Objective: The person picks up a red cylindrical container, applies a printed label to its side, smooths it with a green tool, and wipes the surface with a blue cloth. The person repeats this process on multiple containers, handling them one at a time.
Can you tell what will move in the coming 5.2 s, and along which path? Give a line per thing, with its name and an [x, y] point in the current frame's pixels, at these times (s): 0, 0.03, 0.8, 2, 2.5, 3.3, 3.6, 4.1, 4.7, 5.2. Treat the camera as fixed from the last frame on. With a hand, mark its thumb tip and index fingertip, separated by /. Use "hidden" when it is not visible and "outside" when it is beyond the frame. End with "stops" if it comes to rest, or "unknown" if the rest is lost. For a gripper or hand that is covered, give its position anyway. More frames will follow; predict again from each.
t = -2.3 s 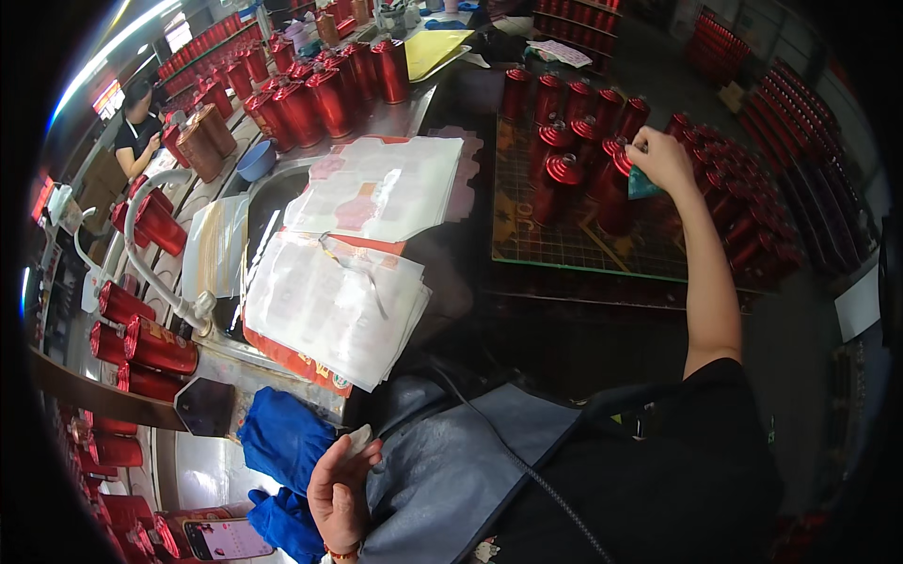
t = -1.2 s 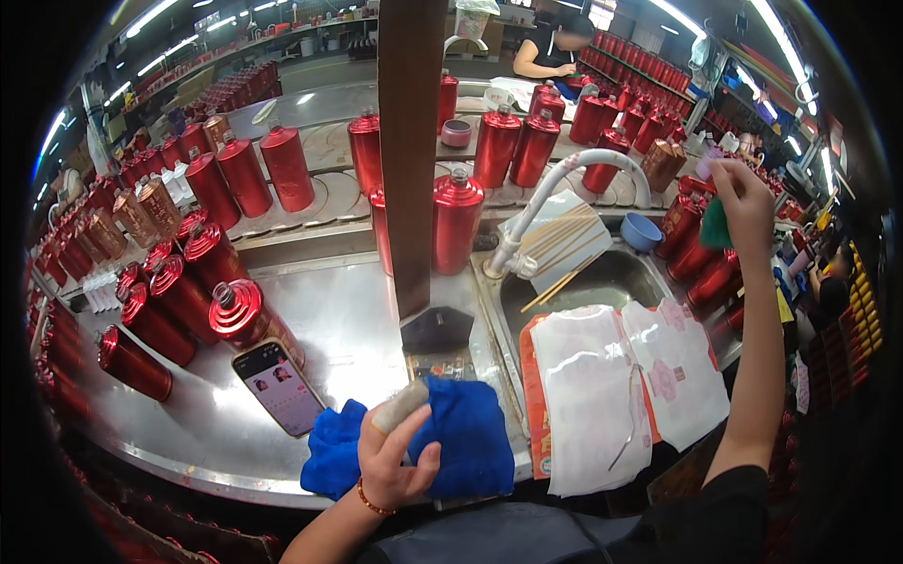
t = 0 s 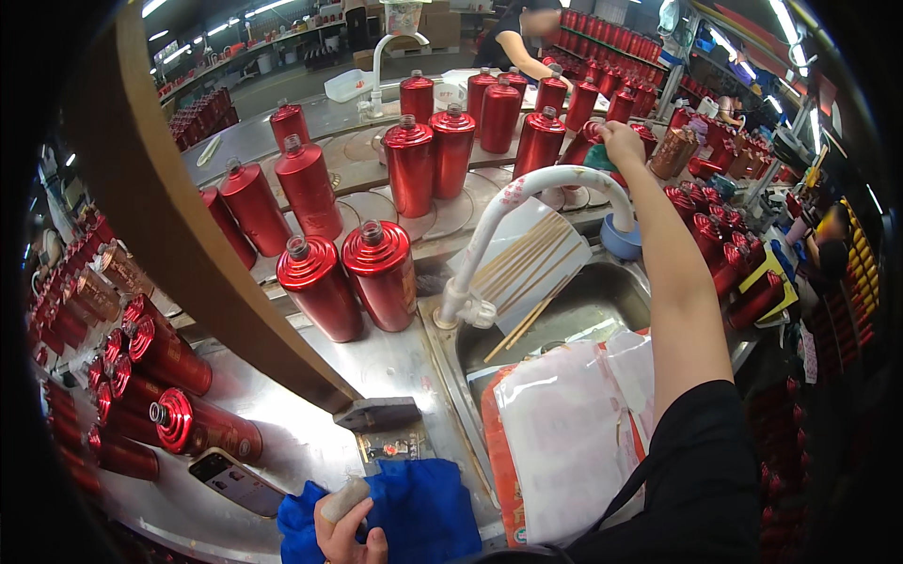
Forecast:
red metallic bottle: [581, 145] [588, 143] [479, 550] [412, 478] [405, 484] stops
green plastic scraper: [600, 158] [607, 156] [599, 501] [499, 466] [495, 530] [615, 387] [604, 341] [597, 322] [595, 315] [615, 298]
left hand: [376, 531]/[366, 505] [375, 529]/[366, 503] outside/[418, 454] [362, 462]/[387, 434] [456, 545]/[374, 489] [435, 536]/[361, 496] [440, 537]/[364, 491] [438, 538]/[368, 495] [444, 537]/[369, 496] [446, 537]/[366, 495]
right hand: [594, 124]/[603, 128] [603, 121]/[612, 125] [476, 476]/[486, 455] [426, 452]/[409, 400] [441, 488]/[434, 424] [577, 362]/[574, 349] [571, 334]/[574, 326] [562, 317]/[563, 317] [561, 310]/[564, 313] [594, 279]/[595, 272]

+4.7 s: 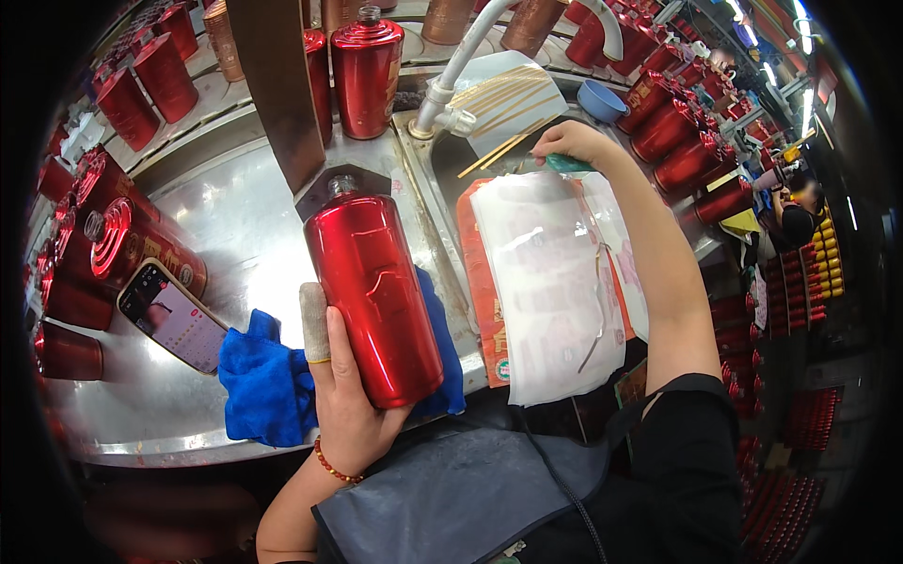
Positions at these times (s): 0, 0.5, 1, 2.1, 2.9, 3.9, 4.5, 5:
green plastic scraper: [569, 164] [585, 162] [623, 148] [548, 442] [544, 441] [535, 444] [565, 429] [596, 201]
white translucent cover sheet: [549, 286] [549, 286] [549, 286] [535, 323] [524, 324] [526, 317] [509, 323] [545, 217]
right hand: [534, 153]/[537, 158] [566, 140]/[567, 135] [607, 116]/[605, 113] [528, 402]/[538, 376] [530, 400]/[537, 378] [529, 400]/[530, 395] [576, 380]/[571, 371] [562, 145]/[561, 113]

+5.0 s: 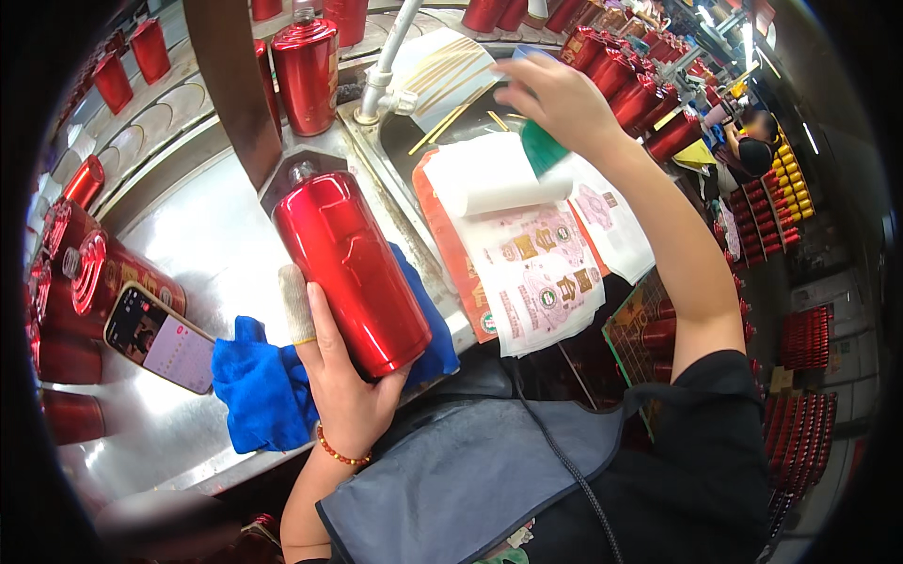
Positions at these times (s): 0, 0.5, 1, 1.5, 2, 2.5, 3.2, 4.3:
green plastic scraper: [543, 148] [589, 194] [665, 356] [668, 307] [499, 137] [539, 191] [418, 278] [414, 266]
white translucent cover sheet: [497, 172] [529, 121] [622, 369] hidden hidden hidden hidden hidden
printed label with gold characters: hidden [484, 155] [484, 155] [484, 155] [470, 162] [434, 189] [362, 281] [353, 270]
left hand: [401, 351]/[309, 283] [399, 345]/[306, 278] [394, 342]/[304, 276] [395, 356]/[301, 293] [407, 366]/[306, 299] [403, 352]/[295, 276] [393, 329]/[292, 266] [391, 317]/[295, 264]
right hand: [500, 102]/[494, 73] [573, 135]/[565, 126] [642, 338]/[645, 331] [617, 294]/[605, 279] [465, 148]/[465, 146] [476, 138]/[468, 128] [354, 233]/[347, 223] [343, 219]/[340, 207]

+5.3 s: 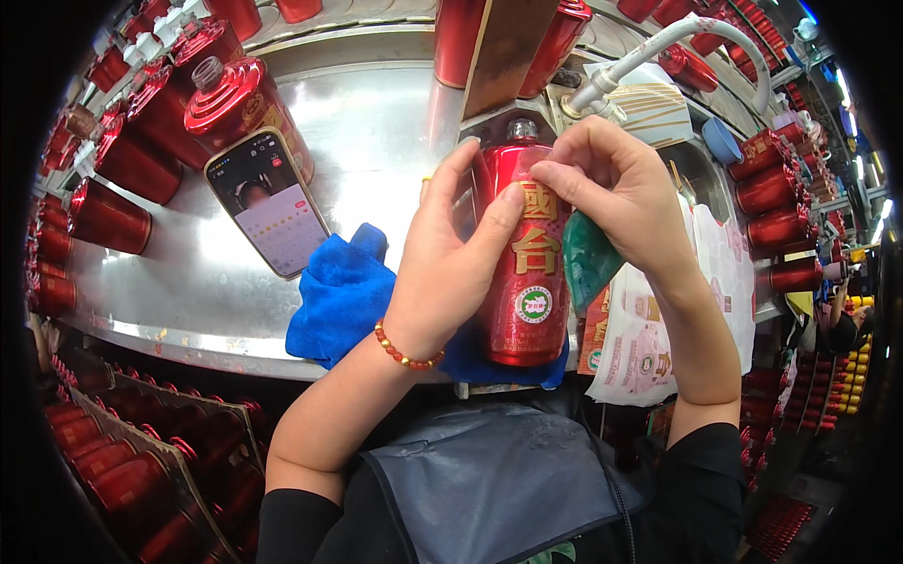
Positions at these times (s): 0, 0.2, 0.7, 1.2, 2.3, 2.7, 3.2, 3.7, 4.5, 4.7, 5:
red metallic bottle: [525, 251] [525, 252] [521, 251] [511, 248] [505, 247] [503, 246] [509, 245] [507, 246] [525, 248] stops
green plastic scraper: [588, 259] [586, 255] [616, 355] [594, 352] [587, 360] [592, 348] [616, 290] [590, 303] [570, 382] [589, 332] [558, 364]
left hand: [514, 192]/[480, 150] [518, 179]/[487, 143] [490, 288]/[465, 218] [473, 284]/[463, 223] [466, 287]/[447, 230] [464, 287]/[445, 228] [497, 337]/[444, 216] [504, 347]/[460, 217] [515, 344]/[473, 214] [516, 343]/[473, 216] [526, 336]/[471, 212]
right hand: [541, 168]/[552, 170] [543, 159]/[556, 155] [578, 288]/[563, 236] [560, 280]/[546, 238] [549, 292]/[533, 240] [565, 277]/[540, 235] [632, 224]/[588, 225] [594, 298]/[594, 265] [596, 367]/[578, 365] [601, 339]/[593, 322] [574, 378]/[559, 354]

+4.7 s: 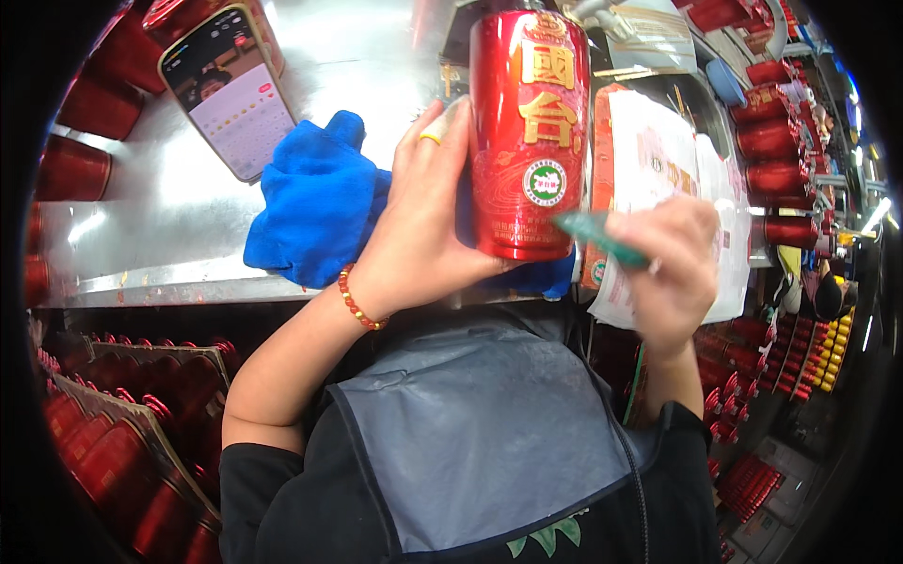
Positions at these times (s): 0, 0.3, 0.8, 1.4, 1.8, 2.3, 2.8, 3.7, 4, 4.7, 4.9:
green plastic scraper: [600, 237] [567, 270] [519, 306] [586, 165] [623, 139] [590, 204] [594, 154] [595, 144] [595, 141] [592, 131] [597, 126]
printed label with gold characters: [546, 121] [568, 127] [573, 161] [560, 125] [540, 134] [530, 129] stops
left hand: [513, 250]/[469, 99] [525, 240]/[468, 93] [526, 239]/[491, 99] [501, 249]/[461, 104] [508, 263]/[447, 102] [548, 111]/[472, 40] [534, 43]/[503, 21] [506, 34]/[497, 22] stops
right hand: [611, 248]/[607, 223] [582, 290]/[572, 254] [565, 301]/[526, 271] [576, 184]/[577, 147] [645, 94]/[615, 95] [555, 121]/[548, 93] [555, 67]/[521, 57] [550, 57]/[519, 63] [553, 54]/[522, 66] [544, 52]/[520, 66] [553, 43]/[522, 65]

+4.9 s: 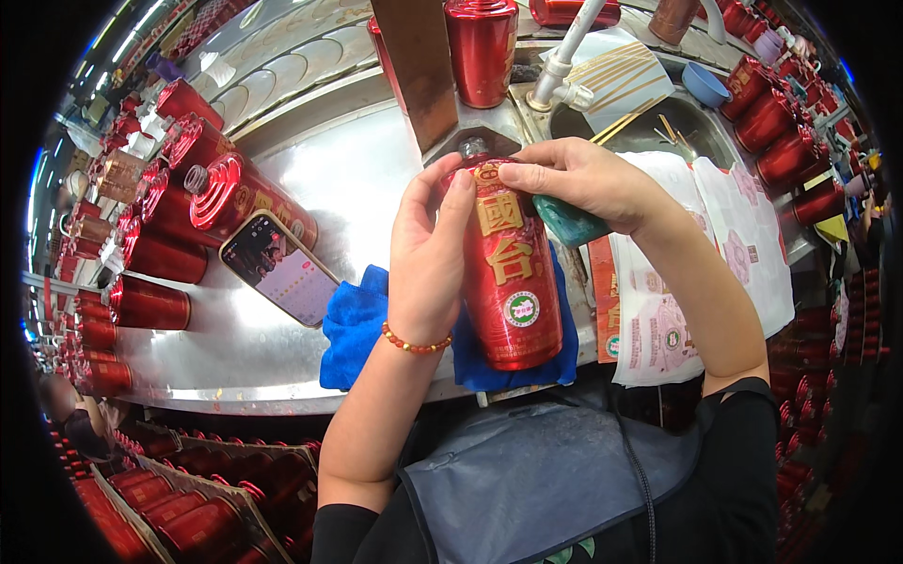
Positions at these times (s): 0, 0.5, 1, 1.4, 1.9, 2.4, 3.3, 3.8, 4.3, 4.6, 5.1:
green plastic scraper: [570, 220] [567, 214] [576, 251] [586, 258] [579, 270] [581, 302] [580, 297] [577, 262] [577, 260] [576, 258] [541, 160]
left hand: [461, 177]/[460, 159] [463, 174]/[461, 160] [492, 207]/[447, 165] [489, 206]/[448, 165] [484, 205]/[447, 164] [519, 257]/[433, 186] [507, 246]/[434, 187] [499, 221]/[443, 175] [482, 206]/[449, 173] [486, 207]/[447, 172] [506, 204]/[457, 172]
right hand: [498, 172]/[498, 182] [495, 167]/[497, 188] [508, 207]/[496, 173] [532, 208]/[513, 181] [530, 220]/[508, 184] [531, 248]/[517, 202] [524, 241]/[512, 203] [516, 214]/[501, 180] [516, 207]/[504, 182] [516, 201]/[502, 182] [537, 170]/[518, 136]

